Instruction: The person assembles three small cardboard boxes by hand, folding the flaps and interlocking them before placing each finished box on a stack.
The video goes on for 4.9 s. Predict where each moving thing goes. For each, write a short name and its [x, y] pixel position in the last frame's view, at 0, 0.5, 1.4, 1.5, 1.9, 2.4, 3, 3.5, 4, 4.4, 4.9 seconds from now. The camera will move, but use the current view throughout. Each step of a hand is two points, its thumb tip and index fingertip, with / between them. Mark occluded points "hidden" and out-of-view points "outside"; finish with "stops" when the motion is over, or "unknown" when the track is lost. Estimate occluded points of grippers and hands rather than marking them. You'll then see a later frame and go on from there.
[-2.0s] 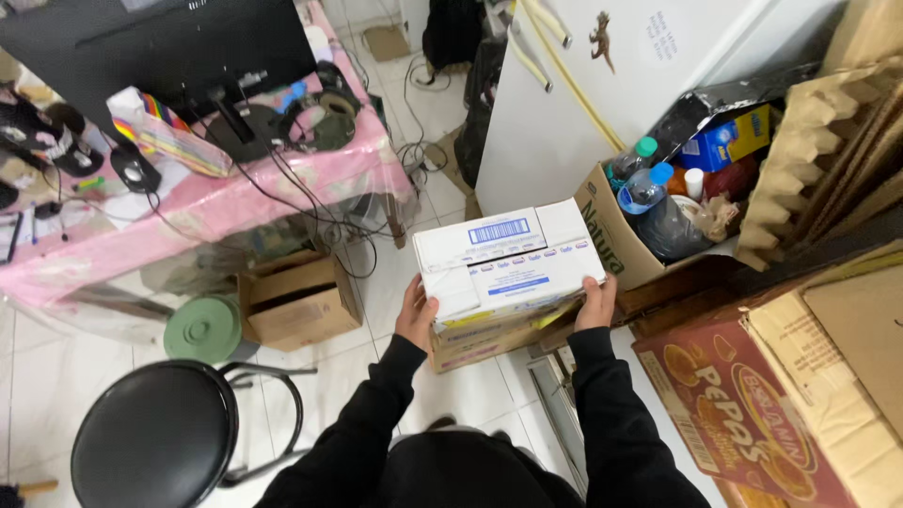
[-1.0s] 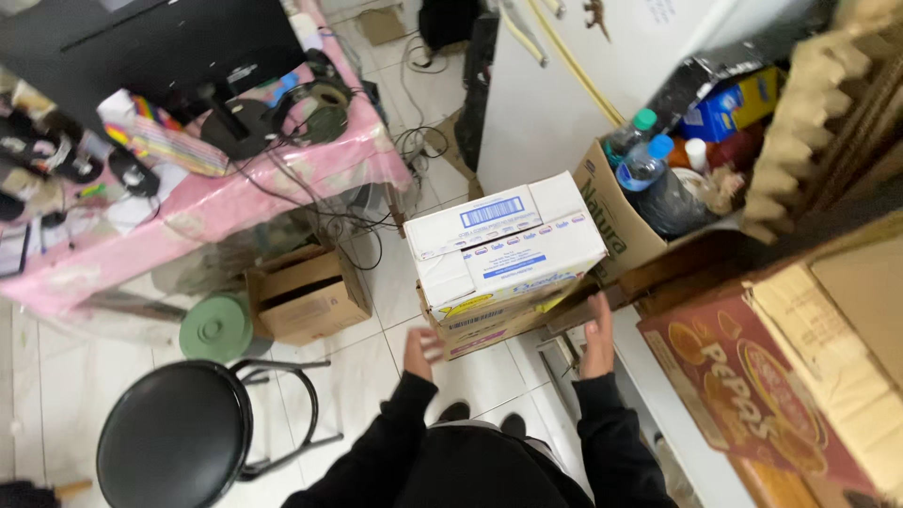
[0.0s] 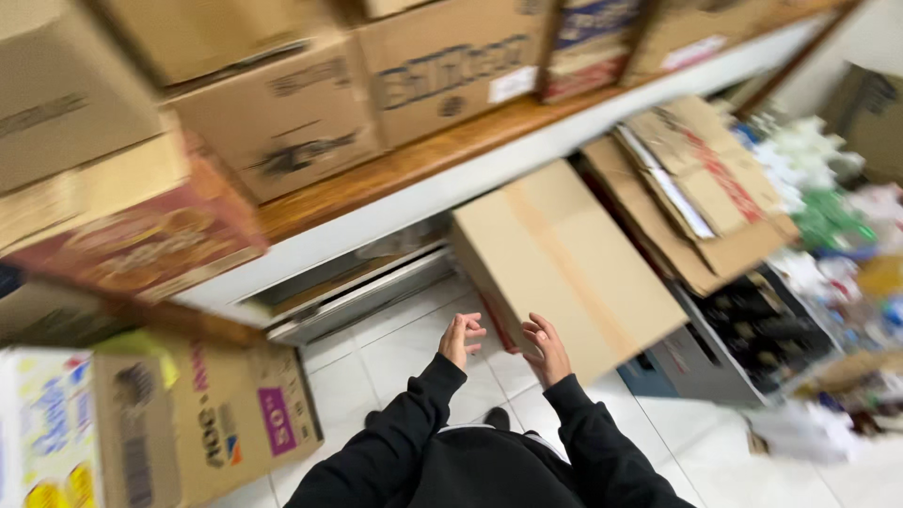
small brown box with red Triple label: [701, 164] [701, 164] [701, 164] [701, 164] [697, 163] [683, 168] [653, 231] [568, 307] [571, 288] [567, 267] [584, 261]
left hand: [459, 314]/[478, 326] [545, 312]/[562, 325] [582, 265]/[591, 292] [571, 263]/[582, 289] [551, 269]/[563, 295] [566, 271]/[576, 296] [554, 247]/[559, 259] [516, 194]/[508, 200] [497, 199]/[494, 209] [524, 205]/[533, 206] [592, 194]/[600, 165]
right hand: [538, 327]/[532, 310] [656, 382]/[642, 369] [691, 298]/[684, 297] [708, 275]/[703, 275] [729, 220]/[728, 230] [711, 214]/[723, 224] [702, 300]/[708, 282] [625, 389]/[634, 365] [629, 343]/[644, 333] [633, 298]/[642, 295] [559, 321]/[603, 318]

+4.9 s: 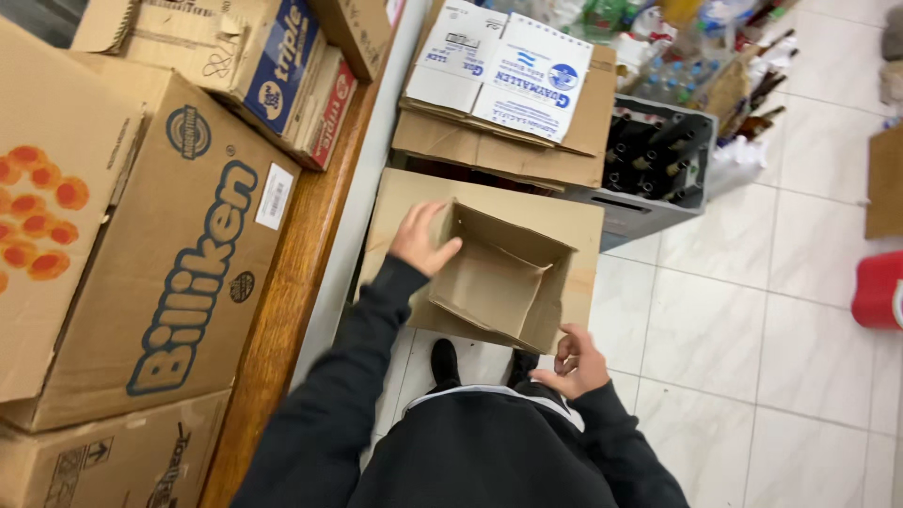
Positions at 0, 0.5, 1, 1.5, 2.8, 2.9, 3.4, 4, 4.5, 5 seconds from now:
small brown box with red Triple label: [501, 275] [513, 265] [526, 272] [529, 276] [526, 278] [525, 279] [526, 280] [527, 284] [529, 291] [516, 290]
left hand: [460, 240]/[439, 201] [463, 235]/[447, 239] [462, 296]/[451, 265] [476, 317]/[466, 271] [481, 237]/[506, 215] [481, 246]/[507, 218] [494, 237]/[493, 209] [511, 254]/[510, 201] [517, 236]/[501, 245] [502, 252]/[495, 254]
right hand: [537, 366]/[564, 326] [574, 296]/[572, 285] [607, 303]/[598, 284] [558, 340]/[562, 333] [547, 346]/[560, 344] [547, 329]/[556, 333] [541, 307]/[553, 285] [530, 271]/[551, 243] [539, 264]/[555, 245] [544, 271]/[559, 248]

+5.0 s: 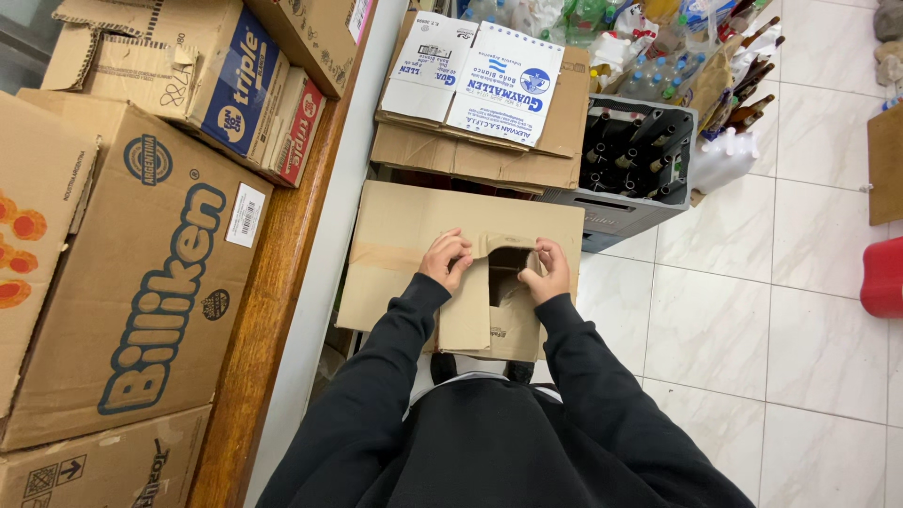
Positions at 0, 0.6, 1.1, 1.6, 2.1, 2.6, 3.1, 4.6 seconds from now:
small brown box with red Triple label: [492, 292] [489, 285] [488, 280] [497, 281] [498, 287] [502, 199] [494, 280] [520, 275]
left hand: [476, 255]/[469, 257] [455, 270]/[485, 264] [469, 270]/[488, 266] [474, 272]/[482, 246] [474, 277]/[452, 238] [441, 253]/[441, 207] [441, 277]/[444, 271] [472, 334]/[486, 278]
right hand: [521, 272]/[534, 248] [514, 261]/[522, 234] [500, 256]/[515, 226] [494, 253]/[531, 224] [520, 259]/[539, 264] [542, 242]/[556, 218] [515, 350]/[536, 298] [506, 259]/[543, 217]

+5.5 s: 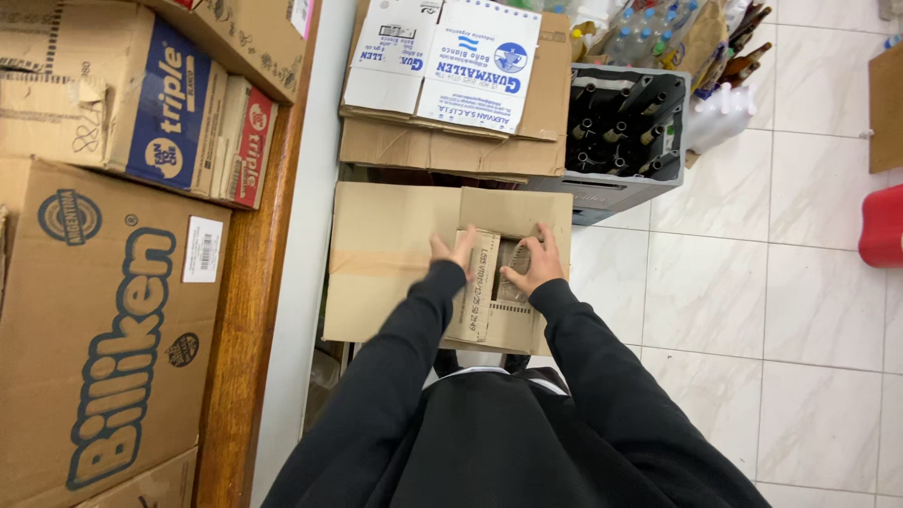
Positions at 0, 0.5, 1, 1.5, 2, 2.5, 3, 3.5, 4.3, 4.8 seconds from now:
small brown box with red Triple label: [505, 274] [499, 287] [495, 285] [500, 294] [501, 291] [496, 286] [475, 284] [483, 300] stops
left hand: [484, 234]/[446, 232] [481, 232]/[469, 226] [480, 257]/[483, 234] [489, 288]/[522, 272] [502, 284]/[512, 271] [477, 301]/[442, 269] [442, 295]/[403, 274] [452, 319]/[423, 275] [445, 339]/[451, 292] [448, 350]/[441, 288]
right hand: [503, 266]/[523, 244] [513, 261]/[533, 253] [523, 265]/[537, 254] [528, 272]/[515, 238] [528, 269]/[517, 244] [518, 248]/[539, 236] [516, 270]/[543, 277] [515, 311]/[535, 269] [516, 307]/[541, 277] [537, 308]/[537, 299]

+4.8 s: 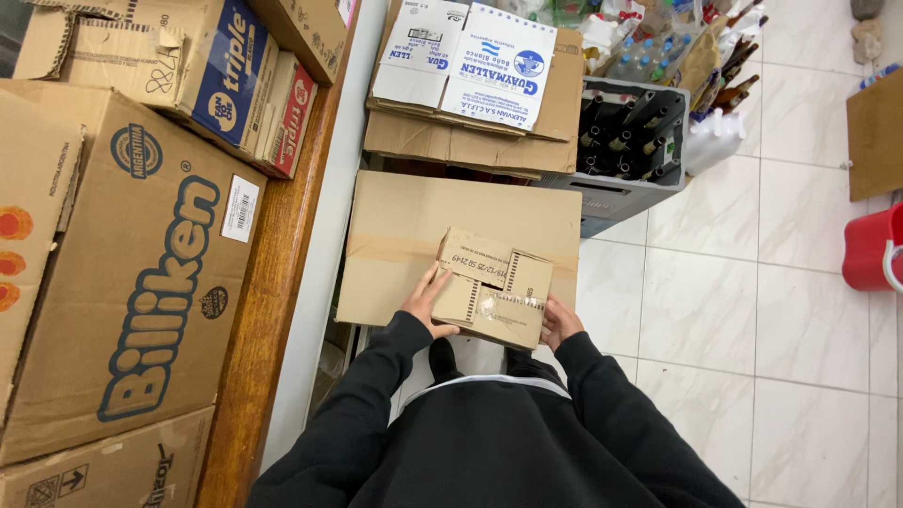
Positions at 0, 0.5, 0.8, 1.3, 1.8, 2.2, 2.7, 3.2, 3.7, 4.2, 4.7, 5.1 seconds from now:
small brown box with red Triple label: [491, 288] [495, 279] [466, 305] [383, 505] outside outside outside outside outside outside hidden hidden
left hand: [456, 331]/[453, 270] [433, 302]/[421, 290] [434, 357]/[403, 345] outside outside outside outside outside outside outside [499, 464]/[498, 445] [620, 301]/[614, 294]
right hand: [542, 298]/[541, 292] [554, 272]/[553, 252] [520, 273]/[510, 252] [420, 434]/[372, 425] outside outside outside outside outside outside [590, 383]/[570, 387] [736, 267]/[710, 272]

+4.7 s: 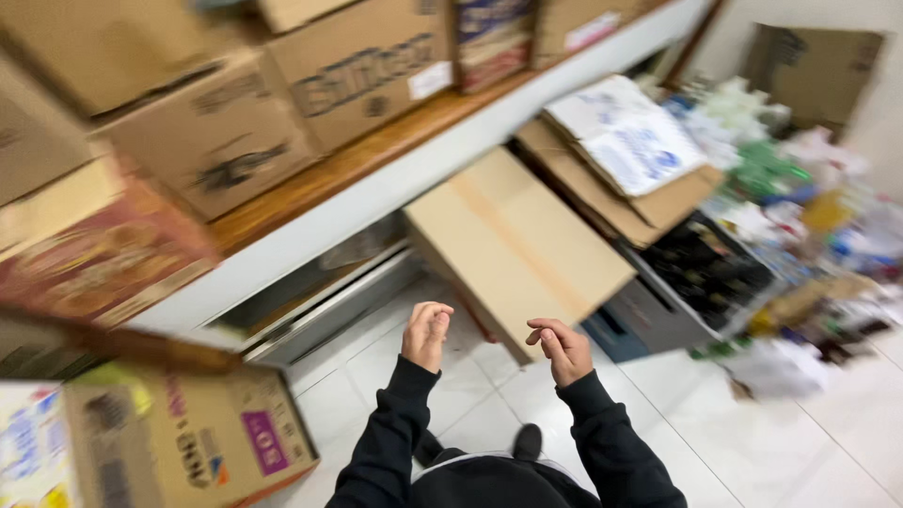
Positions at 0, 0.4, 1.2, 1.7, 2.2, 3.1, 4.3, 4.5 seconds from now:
white and blue Guaymallen box: [624, 135] [624, 135] [624, 135] [624, 135] [629, 132] [581, 234] [554, 201] [556, 200]
left hand: [445, 315]/[452, 314] [614, 294]/[613, 298] [634, 213]/[634, 226] [640, 209]/[625, 214] [625, 210]/[614, 216] [503, 236]/[466, 199] [520, 217]/[496, 200] [536, 213]/[517, 169]
right hand: [547, 329]/[531, 323] [724, 356]/[700, 348] [720, 241]/[698, 245] [654, 180]/[647, 192] [656, 173]/[660, 179] [655, 265]/[662, 253] [566, 275]/[591, 235] [553, 265]/[570, 234]

